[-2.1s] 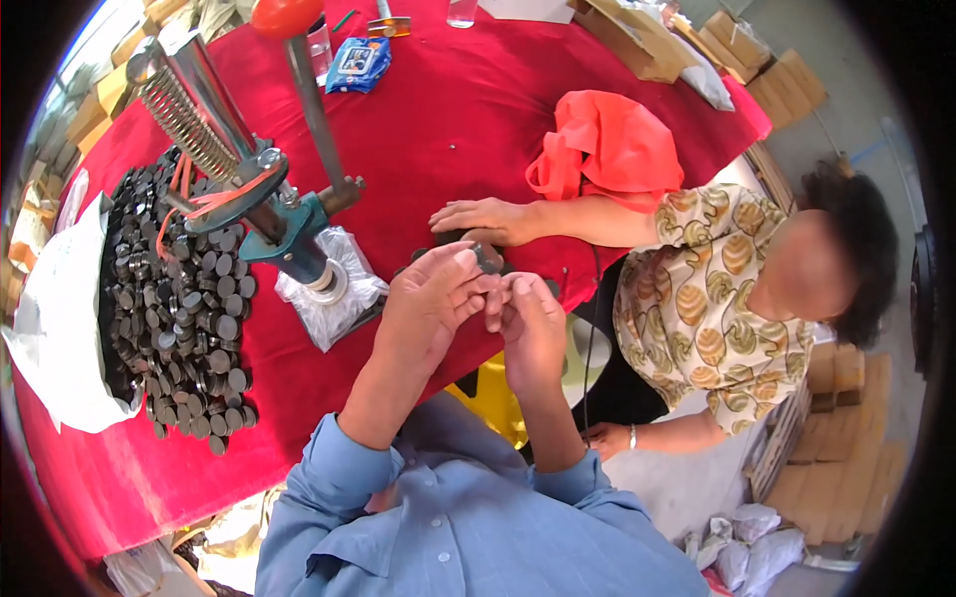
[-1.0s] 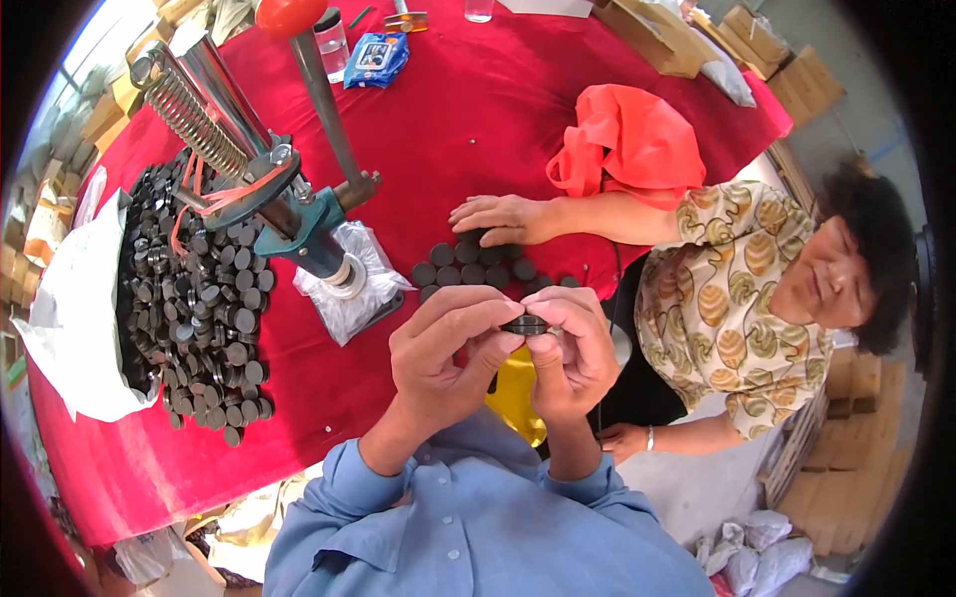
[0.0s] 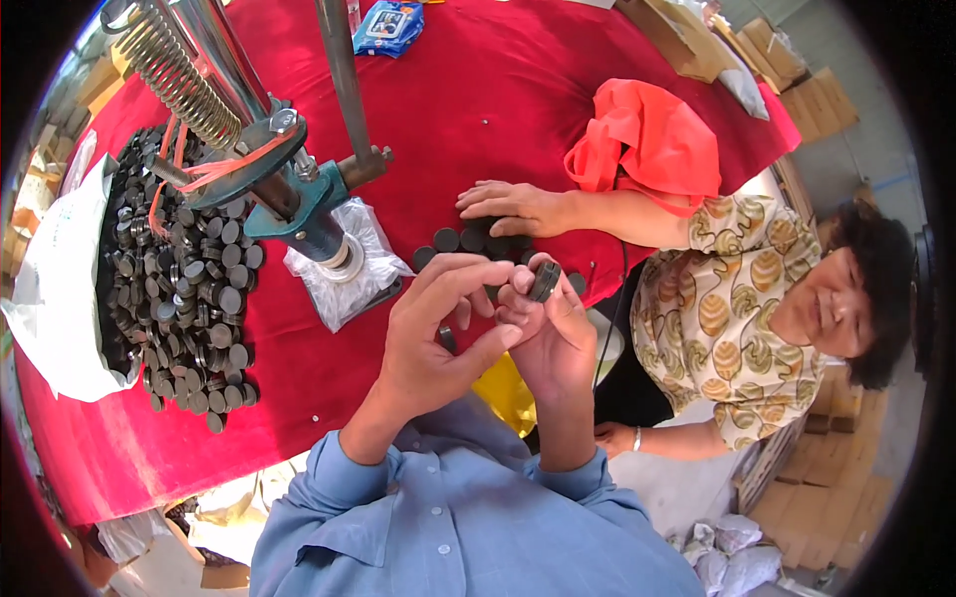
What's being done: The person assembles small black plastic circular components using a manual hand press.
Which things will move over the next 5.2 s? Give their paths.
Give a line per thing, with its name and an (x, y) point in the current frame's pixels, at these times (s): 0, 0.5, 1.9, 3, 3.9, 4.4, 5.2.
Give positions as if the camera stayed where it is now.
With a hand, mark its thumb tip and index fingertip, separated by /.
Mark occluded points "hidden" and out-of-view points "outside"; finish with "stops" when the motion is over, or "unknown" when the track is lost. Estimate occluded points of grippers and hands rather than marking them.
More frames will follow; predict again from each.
black plastic disc: (544, 281) (525, 285) (525, 294) (514, 294) (525, 298) (517, 286) (524, 327)
left hand: (510, 330)/(508, 273) (510, 311)/(515, 258) (508, 314)/(518, 274) (503, 316)/(495, 272) (510, 320)/(510, 276) (504, 310)/(496, 266) (507, 335)/(506, 312)
right hand: (563, 284)/(535, 258) (548, 288)/(522, 274) (533, 310)/(538, 289) (551, 293)/(537, 281) (543, 290)/(529, 277) (558, 270)/(543, 261) (524, 338)/(537, 310)

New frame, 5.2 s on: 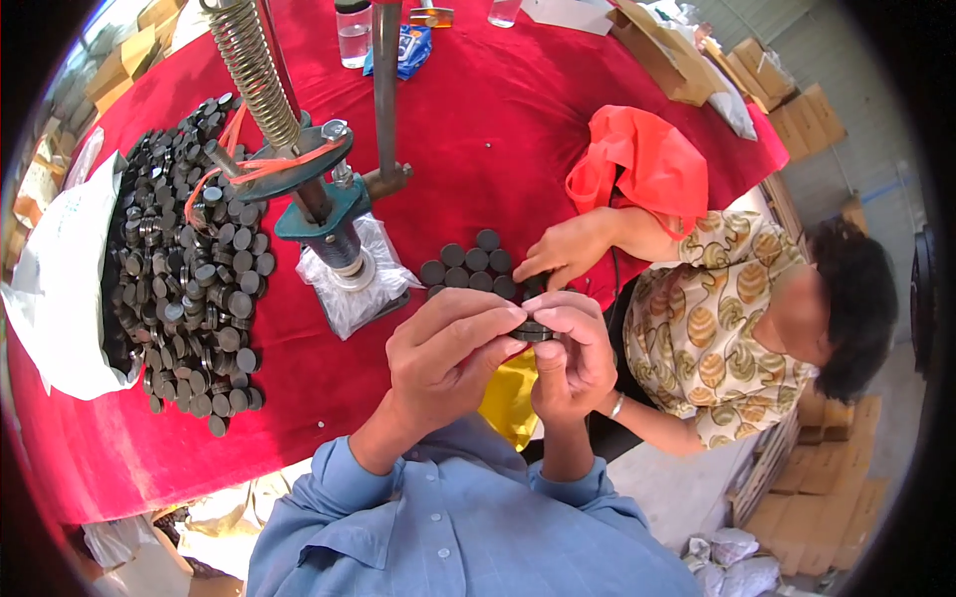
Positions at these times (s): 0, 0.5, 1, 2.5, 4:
black plastic disc: (530, 328) (522, 305) (544, 320) hidden (474, 376)
left hand: (515, 336)/(515, 314) (514, 322)/(505, 295) (545, 339)/(527, 322) (451, 397)/(441, 418) (464, 386)/(460, 359)
right hand: (531, 338)/(542, 313) (540, 292)/(520, 284) (566, 313)/(542, 299) (459, 393)/(468, 411) (467, 390)/(503, 329)

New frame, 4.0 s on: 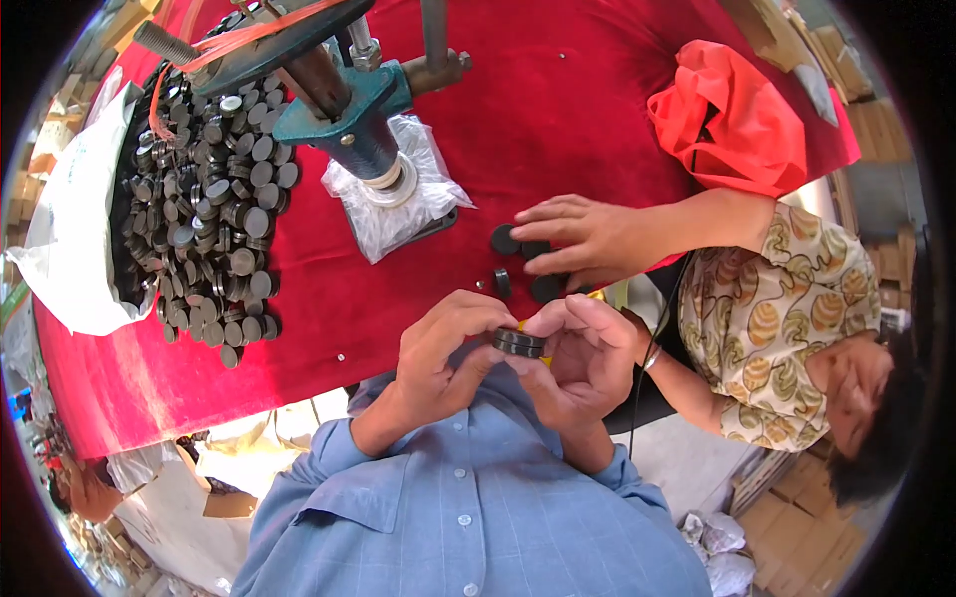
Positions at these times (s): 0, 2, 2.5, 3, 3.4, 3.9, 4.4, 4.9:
black plastic disc: (518, 343) (494, 330) (495, 342) (503, 346) (498, 354) (499, 341) (491, 342) (483, 330)
left hand: (505, 347)/(506, 318) (475, 334)/(468, 316) (448, 335)/(439, 315) (440, 329)/(437, 314) (443, 333)/(437, 307) (481, 343)/(477, 324) (483, 345)/(475, 324) (464, 327)/(472, 303)
right hand: (507, 357)/(565, 299) (490, 337)/(500, 317) (477, 341)/(490, 318) (470, 344)/(485, 320) (463, 348)/(477, 328) (499, 346)/(513, 319) (491, 347)/(503, 328) (480, 346)/(503, 311)

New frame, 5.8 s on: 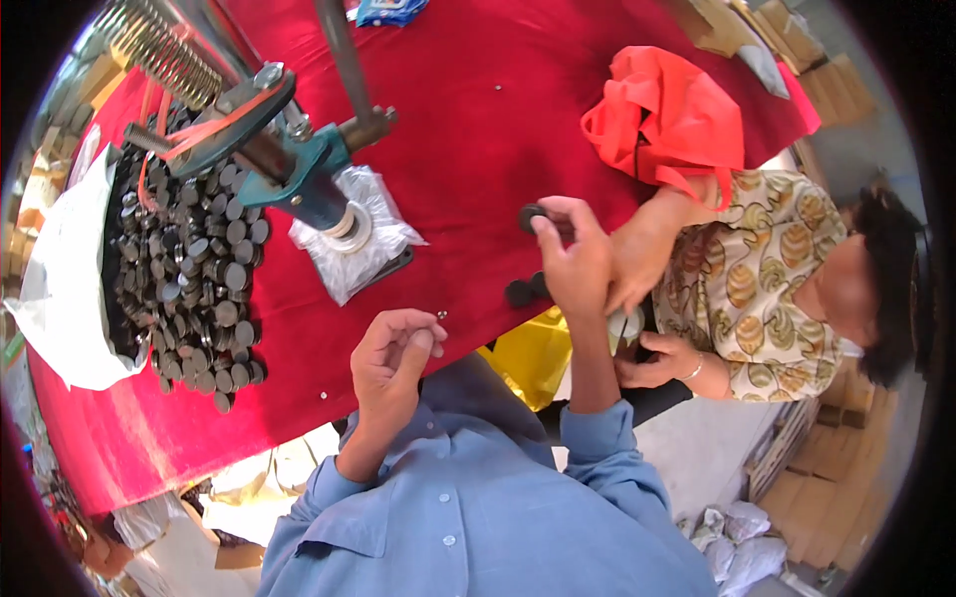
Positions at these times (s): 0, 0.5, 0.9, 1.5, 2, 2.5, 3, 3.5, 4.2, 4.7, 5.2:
black plastic disc: (533, 218) (670, 202) (659, 208) (655, 216) (687, 262) (687, 262) (687, 262) (687, 262) (687, 262) (699, 247) (561, 325)
black plastic disc: hidden hidden hidden hidden hidden hidden (245, 368) (304, 279) (358, 211) stops
black plastic disc: hidden hidden hidden hidden hidden hidden (203, 356) (203, 356) (294, 252) (286, 271) (284, 264)
left hand: (424, 336)/(428, 320) (385, 325)/(389, 318) (388, 326)/(392, 319) (390, 326)/(394, 318) (388, 331)/(391, 321) (285, 374)/(270, 369) (291, 352)/(269, 334) (333, 282)/(310, 268) (302, 260)/(286, 250) (296, 282)/(286, 269) (518, 308)/(526, 269)
right hand: (538, 221)/(546, 204) (644, 221)/(627, 198) (639, 227)/(628, 208) (637, 232)/(621, 214) (590, 240)/(578, 235) (474, 297)/(475, 287) (412, 350)/(404, 343) (459, 277)/(455, 269) (617, 277)/(667, 266) (665, 248)/(687, 231) (545, 294)/(562, 273)

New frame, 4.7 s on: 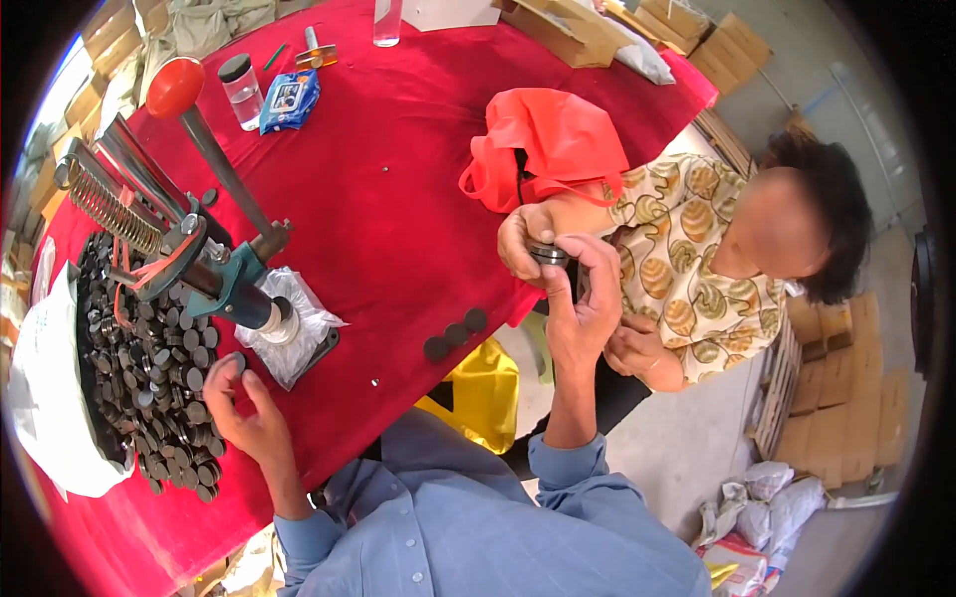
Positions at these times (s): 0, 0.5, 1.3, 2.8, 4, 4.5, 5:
black plastic disc: (548, 254) (400, 342) (400, 334) (415, 309) (441, 334) (446, 352) (441, 347)
left hand: (248, 373)/(238, 363) (417, 352)/(405, 318) (413, 346)/(403, 331) (438, 340)/(420, 293) (449, 354)/(433, 329) (453, 365)/(438, 343) (438, 359)/(421, 338)
right hand: (550, 265)/(564, 243) (440, 336)/(440, 313) (425, 343)/(427, 328) (455, 328)/(450, 302) (462, 345)/(466, 312) (460, 361)/(461, 331) (446, 361)/(456, 323)

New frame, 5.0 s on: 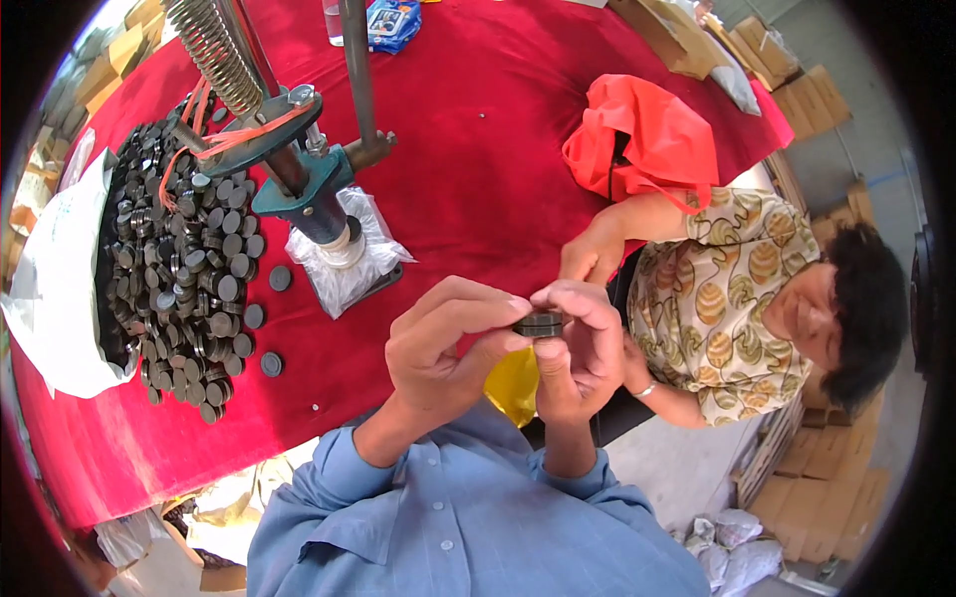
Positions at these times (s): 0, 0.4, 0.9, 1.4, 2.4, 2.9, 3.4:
black plastic disc: (538, 324) (531, 311) (531, 316) (519, 249) stops
black plastic disc: (351, 228) (351, 228) (351, 228) (351, 228) (398, 244) (452, 279) (459, 272)
black plastic disc: (270, 363) (270, 363) (270, 363) (270, 363) (271, 358) (289, 349) (293, 343)
left hand: (521, 333)/(513, 308) (509, 324)/(515, 294) (509, 331)/(518, 311) (282, 385)/(266, 371) (321, 351)/(291, 334) (318, 355)/(297, 336) (329, 341)/(295, 317)
right hand: (532, 337)/(552, 302) (521, 329)/(545, 299) (536, 324)/(552, 302) (530, 248)/(530, 236) (401, 246)/(400, 207) (510, 277)/(466, 209) (469, 279)/(459, 236)

